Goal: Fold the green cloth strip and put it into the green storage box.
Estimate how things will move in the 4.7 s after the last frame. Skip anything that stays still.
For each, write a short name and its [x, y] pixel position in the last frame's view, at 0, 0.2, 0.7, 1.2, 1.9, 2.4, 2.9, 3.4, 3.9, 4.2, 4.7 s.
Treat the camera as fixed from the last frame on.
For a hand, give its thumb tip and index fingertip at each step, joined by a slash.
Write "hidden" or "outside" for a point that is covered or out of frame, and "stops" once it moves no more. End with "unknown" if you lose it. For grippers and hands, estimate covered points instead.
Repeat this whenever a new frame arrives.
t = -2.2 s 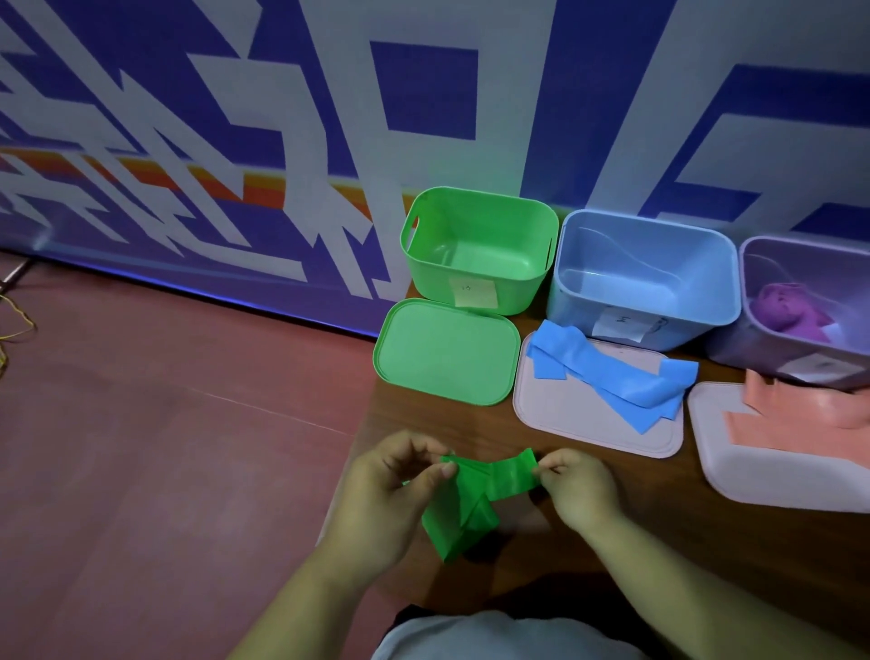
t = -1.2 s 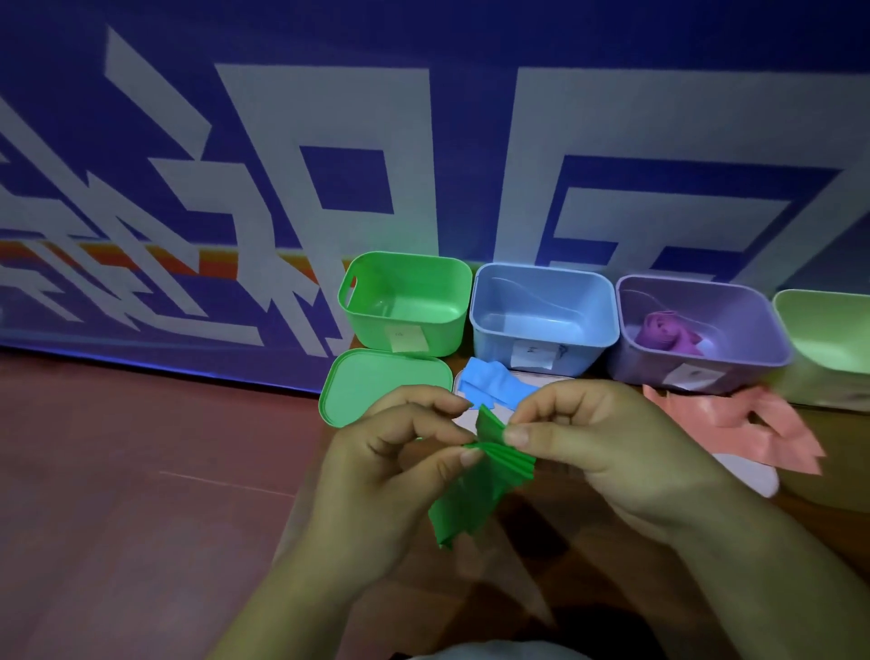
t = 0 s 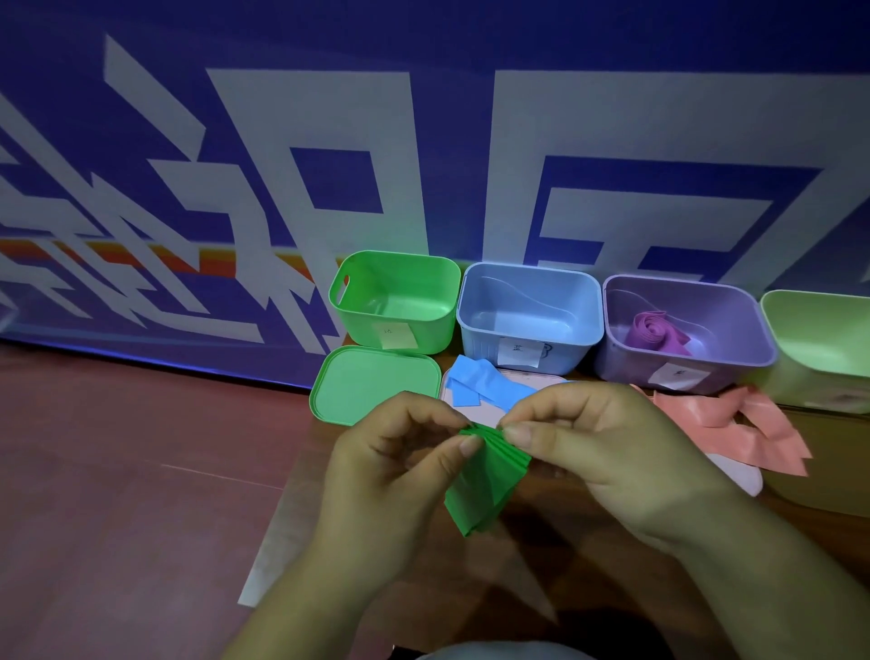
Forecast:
green cloth strip: [485, 479] [475, 458] [480, 458] [505, 445] [503, 427] [503, 432] [509, 417] [503, 413] [506, 431] [507, 425] [527, 428]
left hand: [474, 445]/[465, 429] [472, 430]/[459, 399] [466, 411]/[470, 394] [491, 403]/[500, 382] [490, 391]/[501, 369] [486, 378]/[494, 357] [498, 380]/[503, 349] [497, 386]/[500, 354] [493, 387]/[496, 357] [497, 385]/[499, 358] [520, 383]/[515, 357]
right hand: [505, 435]/[501, 433] [486, 456]/[487, 415] [493, 408]/[490, 391] [517, 393]/[520, 385] [530, 388]/[527, 375] [517, 401]/[513, 366] [520, 384]/[522, 364] [517, 373]/[517, 366] [518, 367]/[514, 364] [524, 370]/[519, 369] [541, 391]/[544, 355]

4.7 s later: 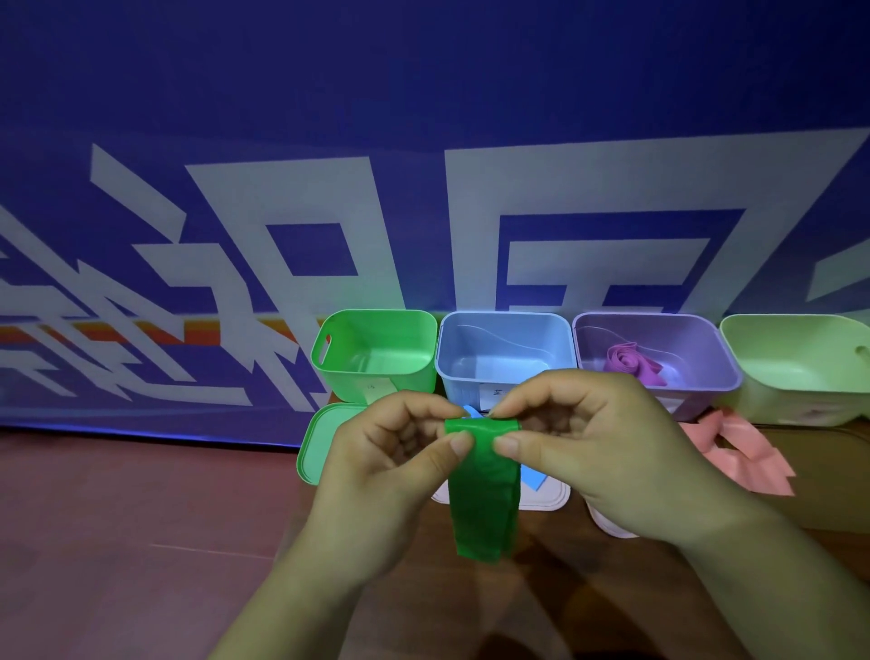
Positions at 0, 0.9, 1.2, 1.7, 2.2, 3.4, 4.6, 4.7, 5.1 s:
green cloth strip: [484, 487] [502, 487] [499, 481] [501, 483] [505, 479] [500, 476] [497, 458] [498, 464] [500, 456]
left hand: [474, 444]/[468, 419] [481, 438]/[479, 409] [479, 438]/[477, 408] [480, 438]/[478, 410] [493, 445]/[483, 403] [485, 435]/[481, 395] [478, 410]/[474, 371] [480, 414]/[474, 371] [490, 416]/[480, 361]
right hand: [496, 450]/[491, 417] [510, 424]/[504, 415] [507, 423]/[502, 413] [500, 448]/[501, 410] [520, 435]/[509, 407] [508, 432]/[506, 396] [502, 424]/[501, 376] [502, 429]/[500, 380] [514, 419]/[508, 383]

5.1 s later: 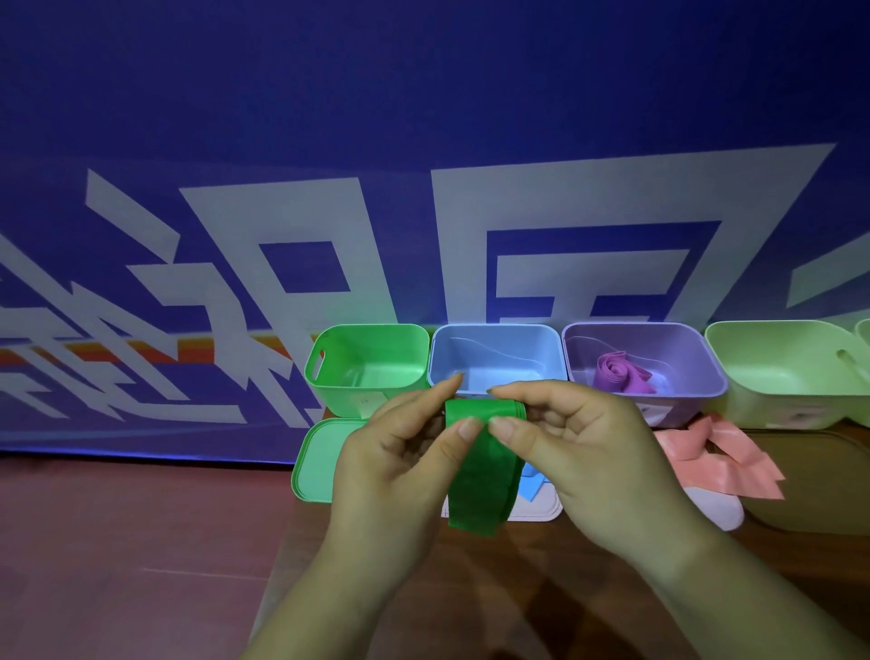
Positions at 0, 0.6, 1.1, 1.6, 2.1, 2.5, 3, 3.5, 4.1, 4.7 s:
green cloth strip: [485, 465] [482, 478] [479, 469] [484, 452] [543, 480] [611, 490] [690, 488] [701, 513] [670, 514] [624, 487]
left hand: [475, 426]/[464, 374] [470, 431]/[462, 381] [466, 426]/[462, 380] [469, 422]/[463, 372] [520, 446]/[515, 386] [588, 455]/[580, 391] [663, 448]/[649, 382] [700, 461]/[664, 378] [660, 468]/[640, 398] [622, 446]/[597, 389]
right hand: [498, 429]/[491, 394] [499, 405]/[489, 399] [494, 415]/[493, 391] [493, 439]/[496, 402] [561, 429]/[544, 400] [635, 431]/[610, 406] [687, 470]/[695, 399] [706, 468]/[710, 413] [678, 437]/[663, 409] [629, 450]/[634, 393]

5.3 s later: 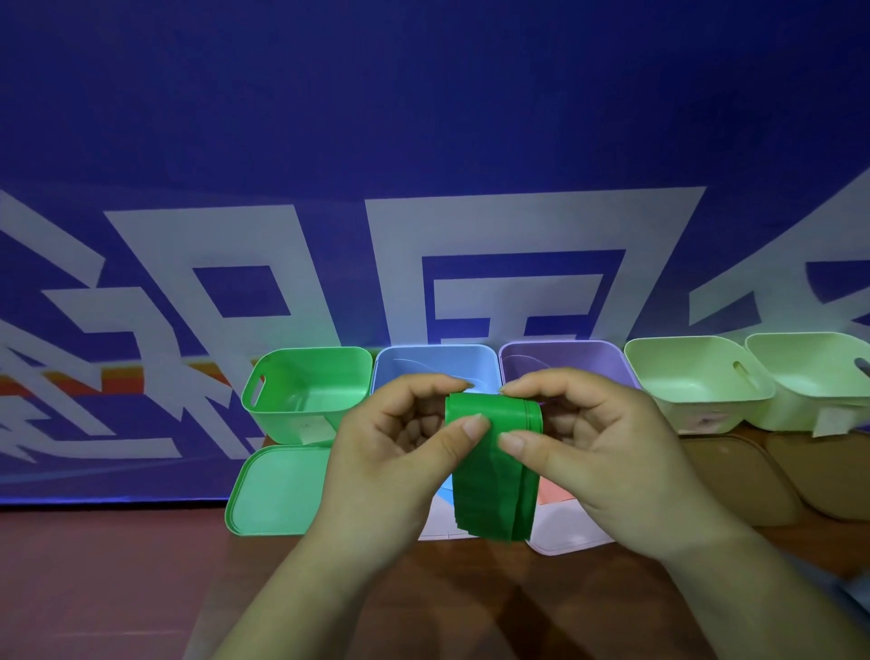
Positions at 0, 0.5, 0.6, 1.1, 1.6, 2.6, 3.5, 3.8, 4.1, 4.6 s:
green cloth strip: [492, 465] [510, 469] [511, 473] [512, 470] [507, 472] [493, 466] [439, 466] [414, 462] [403, 446] [409, 436]
left hand: [478, 427]/[471, 390] [493, 448]/[483, 386] [494, 452]/[482, 393] [491, 452]/[488, 398] [487, 449]/[483, 404] [486, 459]/[470, 395] [428, 463]/[416, 391] [411, 457]/[398, 395] [394, 440]/[384, 393] [395, 439]/[385, 372]
right hand: [502, 445]/[502, 393] [523, 426]/[512, 399] [525, 423]/[512, 401] [526, 446]/[522, 395] [520, 463]/[517, 398] [505, 437]/[503, 395] [456, 438]/[448, 399] [424, 442]/[429, 391] [414, 449]/[414, 386] [426, 423]/[421, 382]

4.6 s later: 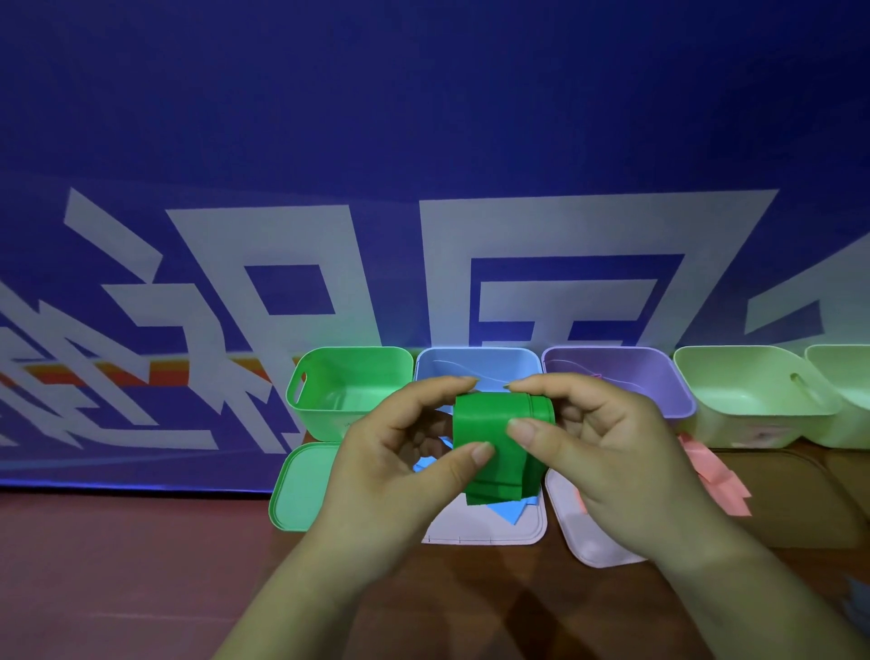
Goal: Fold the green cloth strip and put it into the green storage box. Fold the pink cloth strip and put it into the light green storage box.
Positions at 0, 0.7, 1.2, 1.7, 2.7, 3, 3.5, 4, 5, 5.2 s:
green cloth strip: [502, 446] [502, 445] [506, 436] [504, 430] [457, 430] [410, 421] [359, 388] [374, 396] [365, 398] [365, 398]
left hand: [490, 449]/[474, 379] [484, 444]/[477, 394] [492, 439]/[481, 371] [491, 440]/[480, 387] [439, 436]/[438, 395] [400, 430]/[393, 397] [350, 384]/[349, 366] [373, 389]/[379, 383] [396, 453]/[392, 415] [429, 518]/[424, 467]
right hand: [519, 434]/[510, 391] [518, 454]/[510, 390] [520, 442]/[516, 391] [520, 425]/[511, 387] [480, 421]/[468, 392] [430, 421]/[424, 393] [378, 396]/[373, 374] [395, 394]/[407, 376] [454, 460]/[469, 428] [500, 522]/[517, 486]

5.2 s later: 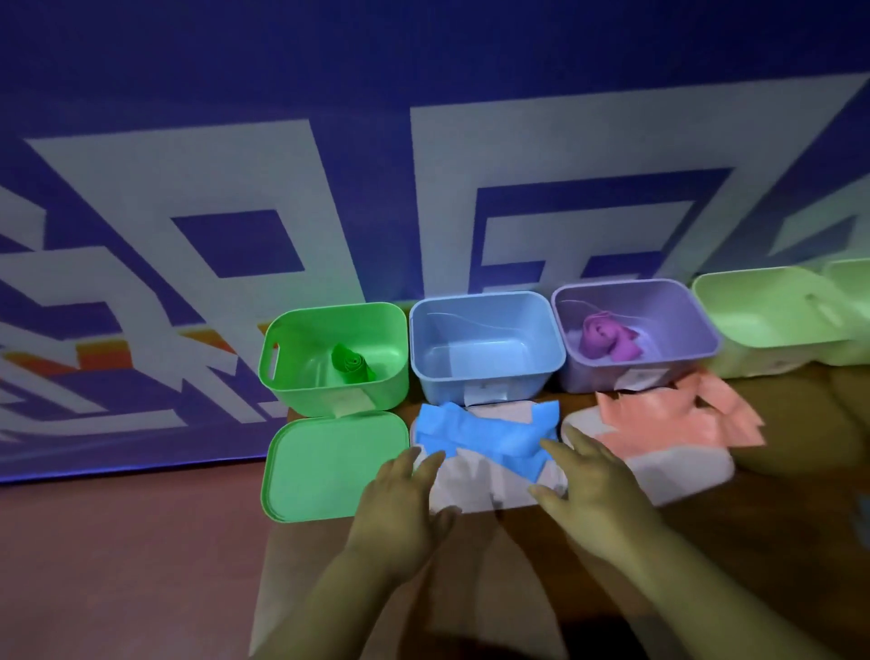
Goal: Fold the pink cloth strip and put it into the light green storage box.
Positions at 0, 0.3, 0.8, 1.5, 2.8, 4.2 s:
pink cloth strip: [676, 418] [676, 418] [676, 418] [652, 424] [667, 426] [696, 505]
left hand: [456, 507]/[441, 446] [523, 552]/[509, 488] [636, 488]/[607, 444] [609, 448]/[594, 440] [633, 433]/[640, 428] [682, 447]/[692, 436]
right hand: [536, 500]/[547, 456] [609, 532]/[619, 481] [706, 475]/[699, 441] [676, 420]/[667, 414] [700, 404]/[674, 399] [753, 488]/[761, 484]

